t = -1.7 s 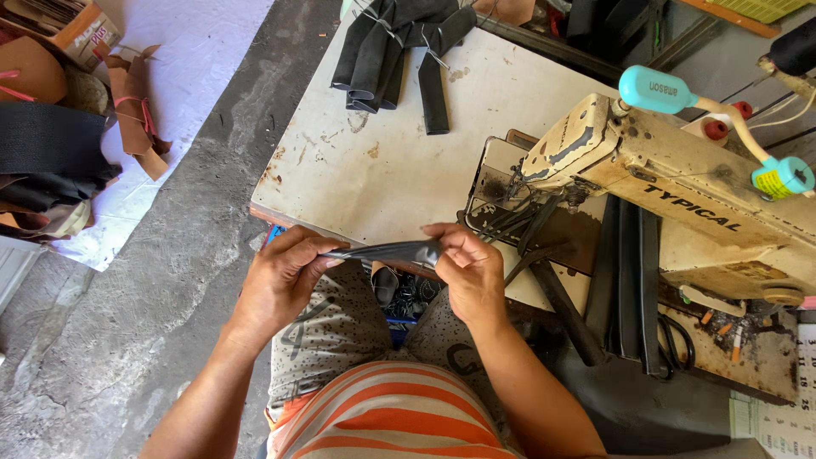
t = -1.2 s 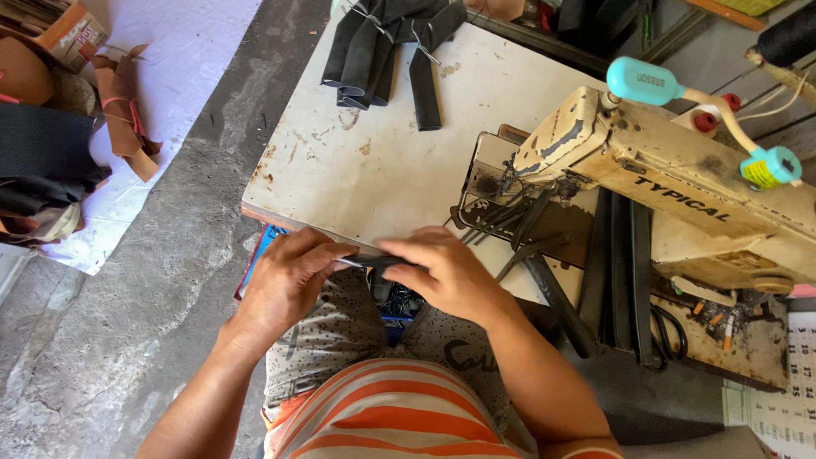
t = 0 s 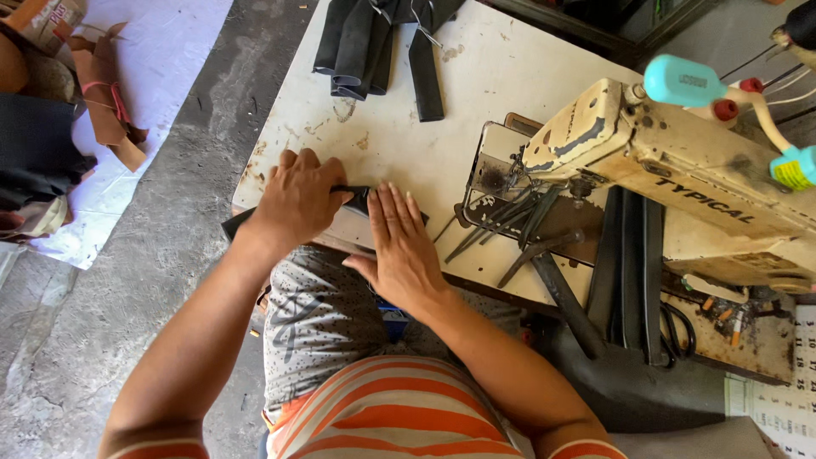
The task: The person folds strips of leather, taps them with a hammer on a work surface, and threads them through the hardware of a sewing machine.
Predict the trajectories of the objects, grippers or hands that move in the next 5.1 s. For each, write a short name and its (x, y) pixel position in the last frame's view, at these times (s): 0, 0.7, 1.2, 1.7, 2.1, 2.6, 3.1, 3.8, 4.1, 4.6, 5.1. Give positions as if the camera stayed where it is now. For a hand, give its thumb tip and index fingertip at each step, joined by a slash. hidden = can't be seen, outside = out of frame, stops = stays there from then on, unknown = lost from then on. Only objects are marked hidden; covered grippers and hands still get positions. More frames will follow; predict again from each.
black folded leather strip: (347, 194) (351, 192) (350, 192) (351, 191) (352, 192) (352, 192) (352, 195) (344, 197) (353, 219) (355, 232) (362, 233)
left hand: (347, 194)/(343, 190) (343, 192)/(336, 192) (341, 188)/(338, 189) (343, 193)/(335, 191) (334, 192)/(337, 190) (330, 195)/(336, 196) (334, 209)/(346, 192) (335, 201)/(331, 192) (340, 220)/(338, 210) (348, 231)/(344, 226) (361, 241)/(357, 225)
right hand: (347, 256)/(373, 196) (340, 263)/(367, 188) (345, 270)/(362, 189) (347, 271)/(362, 194) (348, 272)/(361, 190) (345, 275)/(354, 194) (351, 241)/(378, 161) (361, 234)/(385, 172) (385, 234)/(379, 198) (377, 253)/(369, 220) (389, 237)/(378, 226)

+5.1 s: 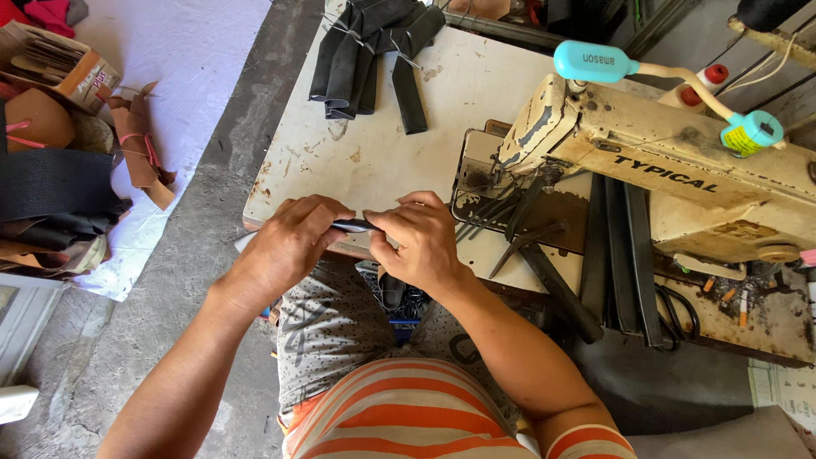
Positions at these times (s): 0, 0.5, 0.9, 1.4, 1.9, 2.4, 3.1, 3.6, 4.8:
black folded leather strip: (349, 226) (354, 215) (356, 216) (371, 179) (341, 203) (352, 192) (362, 182) (360, 184) (355, 183)
hammer with black handle: (551, 275) (551, 275) (551, 275) (551, 275) (551, 275) (551, 275) (551, 275) (551, 275) (409, 188)
left hand: (348, 232)/(343, 218) (344, 211)/(345, 212) (350, 209)/(347, 209) (362, 219)/(343, 206) (335, 210)/(335, 210) (352, 200)/(345, 181) (353, 199)/(364, 179) (329, 196)/(366, 174) (332, 209)/(353, 189)
right hand: (376, 230)/(364, 220) (369, 245)/(357, 205) (364, 221)/(365, 211) (389, 197)/(384, 188) (368, 216)/(361, 188) (372, 179)/(374, 170) (390, 189)/(373, 175) (514, 275)/(531, 245) (396, 193)/(406, 180)

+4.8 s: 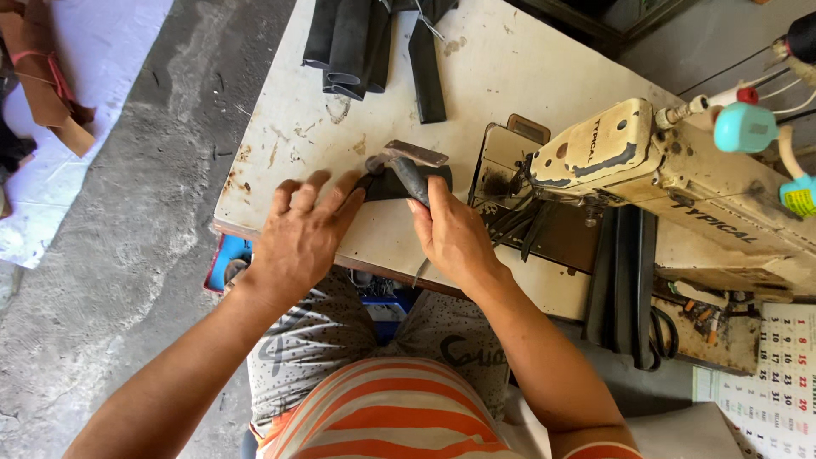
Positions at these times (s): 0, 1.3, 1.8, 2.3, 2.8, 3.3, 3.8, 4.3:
black folded leather strip: (363, 189) (360, 195) (357, 196) (353, 201) (345, 199) (359, 188) (360, 185) (359, 181)
hammer with black handle: (420, 191) (415, 197) (420, 204) (410, 217) (417, 218) (433, 211) (430, 210) (436, 197)
left hand: (333, 219)/(361, 197) (325, 225)/(355, 203) (322, 232)/(353, 208) (323, 228)/(353, 209) (313, 245)/(343, 222) (316, 188)/(335, 194) (395, 265)/(374, 200) (397, 266)/(375, 198)
right hand: (414, 207)/(425, 190) (405, 214)/(424, 201) (406, 227)/(421, 213) (396, 234)/(416, 219) (394, 240)/(406, 229) (424, 237)/(434, 235) (422, 233)/(436, 223) (435, 223)/(440, 189)

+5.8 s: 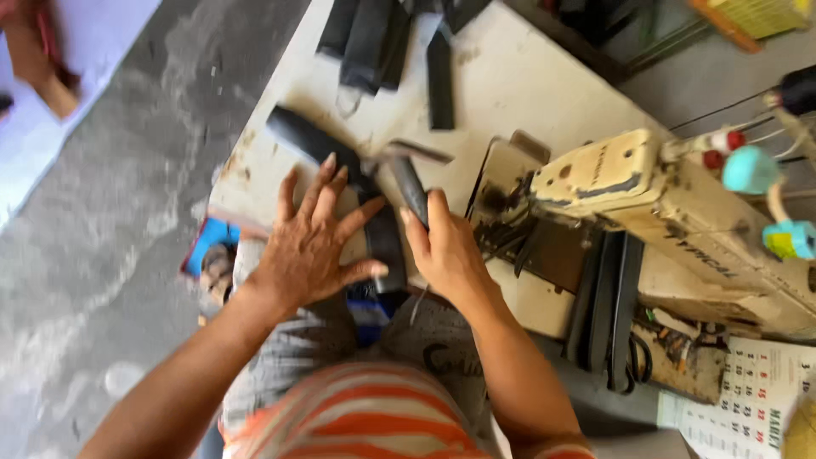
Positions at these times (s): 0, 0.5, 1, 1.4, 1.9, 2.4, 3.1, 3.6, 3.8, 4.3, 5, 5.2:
black folded leather strip: (363, 184) (368, 187) (370, 189) (368, 185) (368, 182) (370, 184) (435, 290) (421, 289) (417, 289) (413, 280) (265, 228) (266, 225)
hammer with black handle: (416, 195) (418, 215) (437, 228) (425, 231) (403, 200) (549, 344) (550, 334) stops
thin leather cord: (420, 302) (420, 302) (420, 302) (420, 302) (420, 302) (420, 302) (420, 302) (420, 302) (420, 302) (420, 302) (420, 302) (435, 282)
left hand: (394, 274)/(383, 201) (392, 282)/(381, 203) (394, 275)/(365, 192) (393, 276)/(363, 196) (390, 281)/(359, 202) (358, 186)/(379, 157) (411, 295)/(423, 270) (397, 301)/(401, 295) (389, 293)/(388, 293) (379, 309)/(398, 296) (258, 265)/(261, 260) (247, 259)/(251, 249)
right hand: (403, 217)/(422, 207) (410, 236)/(428, 226) (420, 252)/(434, 245) (417, 255)/(432, 245) (398, 220)/(414, 210) (542, 355)/(554, 340) (467, 306)/(473, 269) (446, 297)/(437, 290) (447, 290)/(434, 295) (420, 248)/(419, 279) (479, 265)/(474, 255) (472, 261)/(454, 250)

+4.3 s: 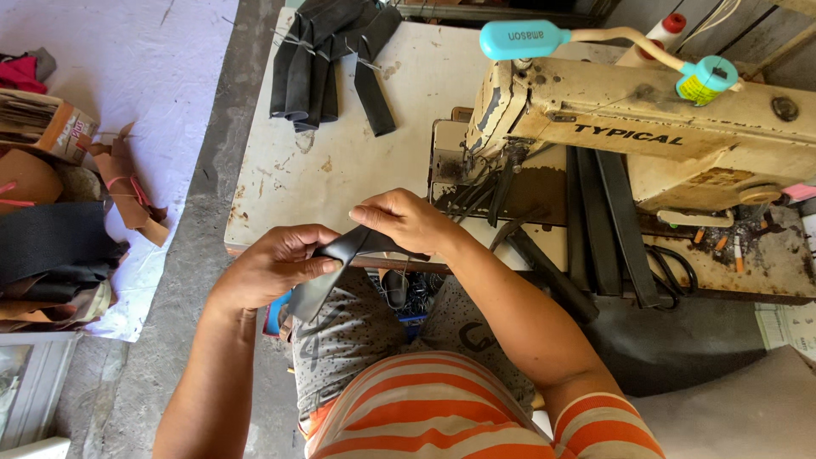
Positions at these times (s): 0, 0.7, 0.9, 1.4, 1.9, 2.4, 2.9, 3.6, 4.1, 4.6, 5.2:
black folded leather strip: (358, 237) (242, 233) (253, 237) (298, 201) (316, 197) (278, 187) (366, 271) (370, 249) (321, 182) (379, 258) (354, 210)
thin leather cord: (407, 268) (407, 268) (414, 249) (314, 200) (291, 217) (291, 212) (344, 239) (357, 224) (331, 212) (363, 246) (342, 220)
left hand: (337, 266)/(349, 252) (244, 260)/(247, 258) (244, 264)/(248, 258) (291, 226)/(295, 218) (322, 219)/(318, 200) (262, 193)/(280, 215) (348, 256)/(343, 259) (359, 242)/(361, 250) (300, 188)/(306, 192) (341, 227)/(348, 236) (343, 214)/(350, 218)
right hand: (353, 210)/(367, 236) (419, 212)/(412, 205) (437, 220)/(419, 216) (343, 193)/(332, 179) (318, 209)/(325, 213) (347, 231)/(349, 240) (361, 214)/(359, 213) (341, 198)/(345, 203) (361, 247)/(351, 240) (385, 214)/(385, 216) (351, 255)/(345, 250)

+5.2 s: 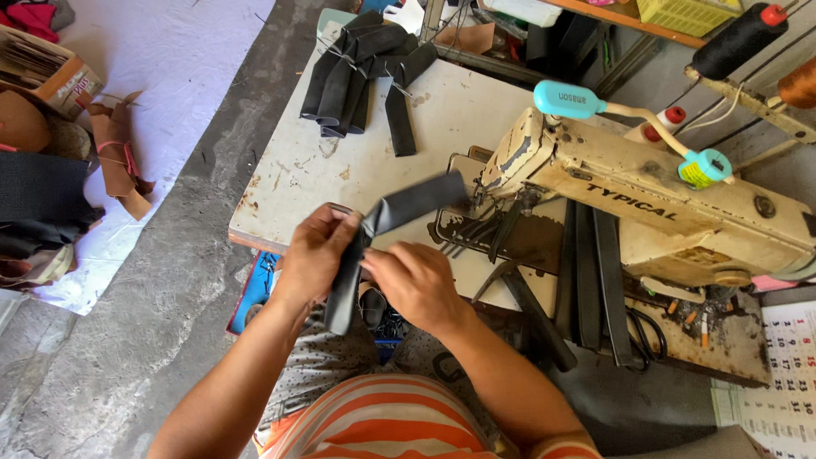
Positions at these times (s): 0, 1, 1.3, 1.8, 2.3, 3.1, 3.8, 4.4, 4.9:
black folded leather strip: (371, 222) (355, 236) (360, 231) (368, 228) (368, 226) (365, 236) (362, 233) (356, 234) (366, 232)
left hand: (360, 224)/(365, 229) (348, 242)/(347, 241) (356, 236)/(355, 233) (368, 238)/(366, 229) (365, 231)/(360, 230) (361, 234)/(356, 239) (346, 241)/(353, 243) (356, 244)/(361, 244) (354, 236)/(352, 231)
right hand: (365, 264)/(360, 258) (366, 236)/(367, 239) (369, 236)/(370, 236) (379, 234)/(384, 234) (378, 230)/(378, 228) (374, 251)/(380, 256) (376, 238)/(369, 226) (357, 237)/(349, 231) (382, 235)/(377, 228)

